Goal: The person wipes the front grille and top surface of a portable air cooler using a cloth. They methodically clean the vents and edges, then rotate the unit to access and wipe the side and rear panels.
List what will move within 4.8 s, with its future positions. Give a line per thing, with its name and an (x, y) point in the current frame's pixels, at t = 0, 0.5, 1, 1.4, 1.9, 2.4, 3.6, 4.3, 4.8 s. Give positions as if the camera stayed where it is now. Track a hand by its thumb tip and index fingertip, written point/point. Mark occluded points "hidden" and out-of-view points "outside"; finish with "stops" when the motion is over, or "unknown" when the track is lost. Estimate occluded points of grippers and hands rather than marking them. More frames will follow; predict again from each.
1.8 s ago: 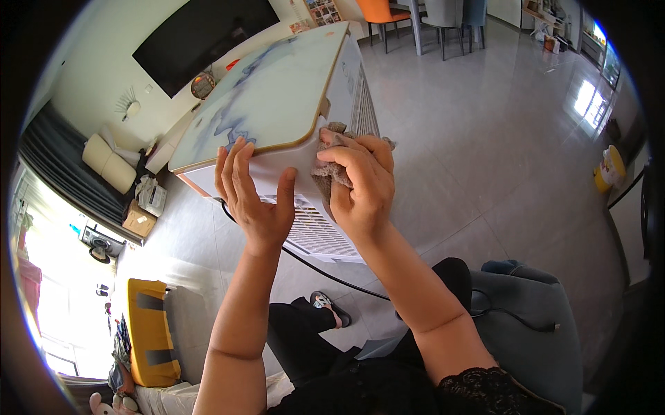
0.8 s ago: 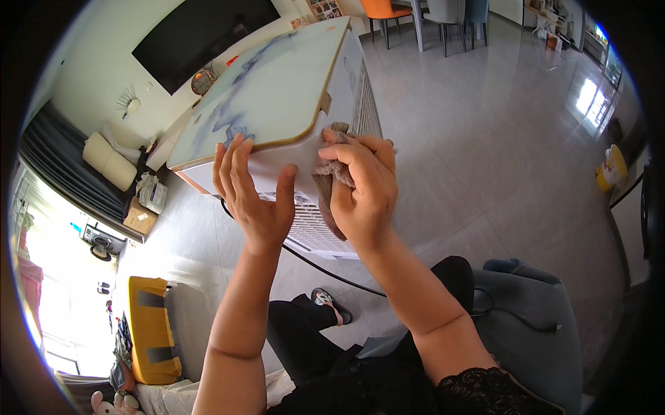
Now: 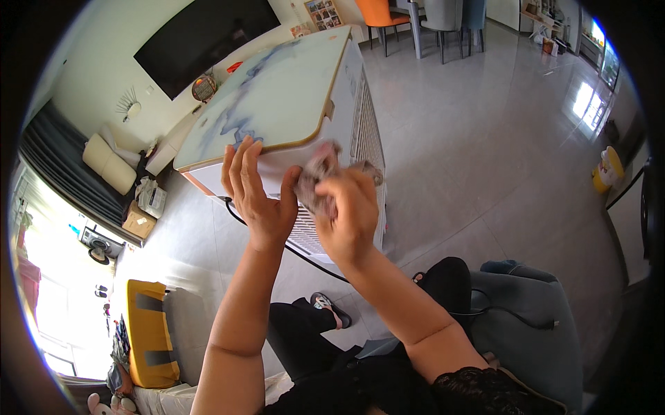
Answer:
gray-pink cleaning cloth: (322, 178) (307, 209) (406, 265) (391, 282) (383, 286) (195, 172) (172, 195) (361, 179) (336, 165)
left hand: (292, 167)/(258, 143) (274, 173)/(257, 144) (360, 270)/(350, 229) (335, 261)/(342, 255) (394, 327)/(375, 271) (273, 293)/(255, 282) (268, 290)/(255, 280) (282, 280)/(268, 266) (323, 142)/(296, 107)
right hand: (322, 195)/(321, 187) (305, 221)/(308, 218) (440, 248)/(409, 220) (400, 279)/(384, 257) (404, 267)/(389, 237) (188, 219)/(184, 212) (177, 232)/(171, 228) (363, 188)/(365, 175) (336, 186)/(346, 150)

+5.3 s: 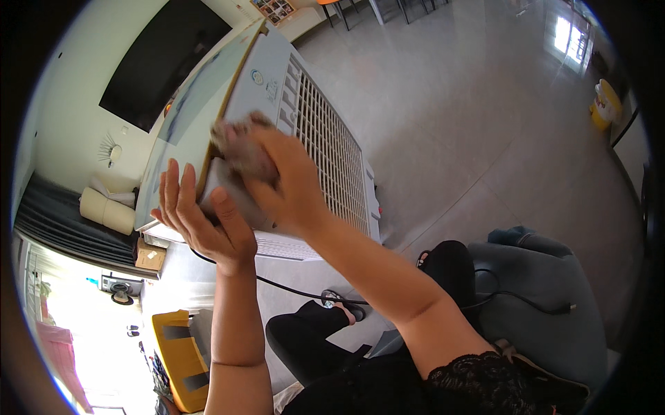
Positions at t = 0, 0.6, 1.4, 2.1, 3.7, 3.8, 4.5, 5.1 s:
gray-pink cleaning cloth: (245, 154) (335, 98) (318, 108) (281, 138) (278, 152) (280, 155) (271, 165) (280, 126)
white portable air cooler: (265, 150) (265, 151) (258, 151) (246, 165) stops
left hand: (215, 190)/(189, 163) (221, 189)/(195, 169) (228, 193)/(197, 179) (168, 242)/(152, 235) (181, 243)/(159, 238) stops
right hand: (252, 177)/(249, 143) (333, 90)/(330, 82) (323, 112)/(315, 111) (293, 145)/(280, 126) (288, 154)/(275, 150) (290, 157)/(278, 152) (266, 152)/(273, 138) (278, 115)/(267, 106)

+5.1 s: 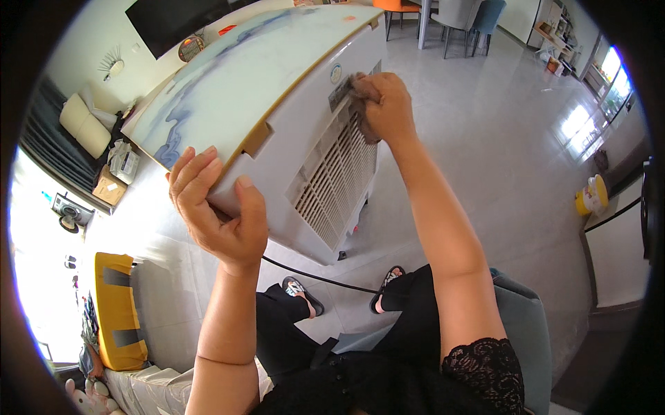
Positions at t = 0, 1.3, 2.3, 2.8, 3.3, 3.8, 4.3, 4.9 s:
gray-pink cleaning cloth: (363, 106) (310, 194) (397, 91) (384, 102) (338, 156) (385, 125) (382, 119) (386, 115)
white portable air cooler: (277, 131) (271, 130) (284, 107) (272, 119) (264, 129) (281, 121) (287, 118) (288, 114)
right hand: (366, 95)/(360, 82) (310, 187)/(300, 179) (402, 64)/(390, 54) (389, 71)/(385, 68) (344, 140)/(340, 135) (396, 84)/(388, 79) (378, 78)/(378, 84) (375, 73)/(373, 77)

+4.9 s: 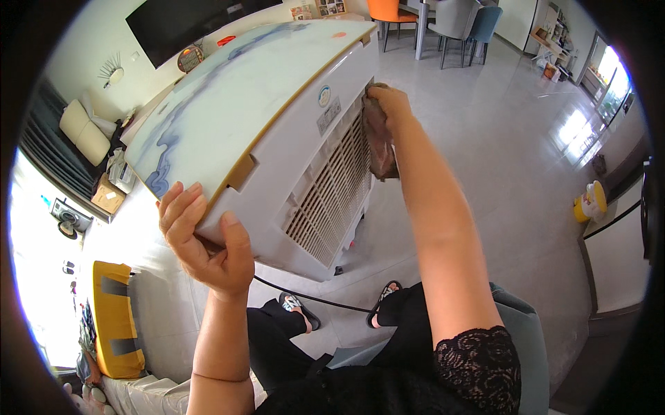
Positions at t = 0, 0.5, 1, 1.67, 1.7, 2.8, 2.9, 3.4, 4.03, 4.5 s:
gray-pink cleaning cloth: (378, 133) (366, 149) (356, 157) (344, 171) (343, 172) (329, 199) (331, 198) (314, 228) (316, 227) (326, 214)
white portable air cooler: (272, 145) (268, 148) (263, 160) (258, 177) (257, 177) (245, 194) (243, 194) (240, 200) stops
right hand: (367, 90)/(365, 94) (364, 103)/(361, 105) (351, 120)/(349, 121) (336, 142)/(332, 140) (335, 144)/(331, 142) (325, 155)/(326, 151) (323, 147)/(320, 148) (307, 181)/(303, 179) (301, 189)/(299, 189) (329, 169)/(326, 163)

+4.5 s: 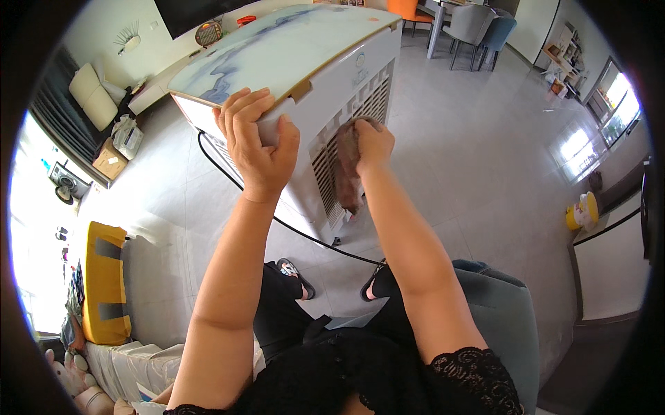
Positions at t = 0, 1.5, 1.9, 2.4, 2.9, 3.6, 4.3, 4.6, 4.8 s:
gray-pink cleaning cloth: (348, 161) (320, 191) (323, 171) (322, 185) (334, 195) (339, 151) (326, 147) (325, 183) (319, 196)
right hand: (356, 122)/(353, 117) (313, 160)/(317, 160) (324, 143)/(322, 142) (323, 146)/(315, 147) (344, 153)/(339, 152) (337, 134)/(340, 132) (326, 148)/(335, 145) (318, 145)/(317, 144) (310, 157)/(308, 153)

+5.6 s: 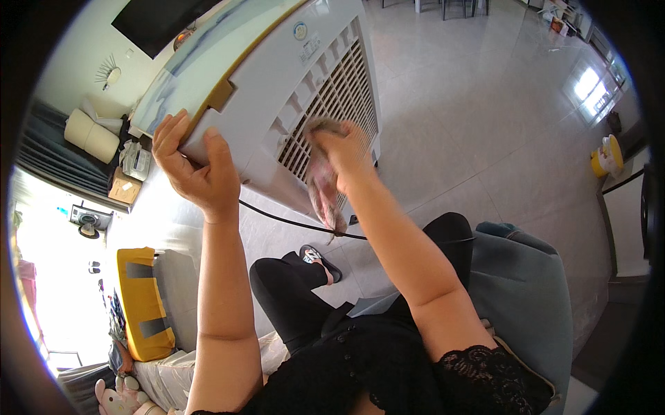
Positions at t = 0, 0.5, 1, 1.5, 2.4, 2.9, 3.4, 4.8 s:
gray-pink cleaning cloth: (323, 174) (361, 157) (368, 188) (302, 214) (371, 226) (347, 241) (357, 73) (343, 83)
left hand: (208, 132)/(188, 120) (264, 195)/(223, 201) (338, 214)/(349, 207) (240, 205)/(279, 174) (302, 246)/(303, 212) (342, 242)/(328, 213) (212, 124)/(189, 109) (197, 131)/(179, 119)
right hand: (314, 134)/(318, 132) (375, 140)/(366, 134) (406, 150)/(389, 165) (400, 184)/(411, 168) (386, 250)/(382, 190) (353, 245)/(335, 201) (357, 80)/(361, 60) (347, 100)/(332, 83)

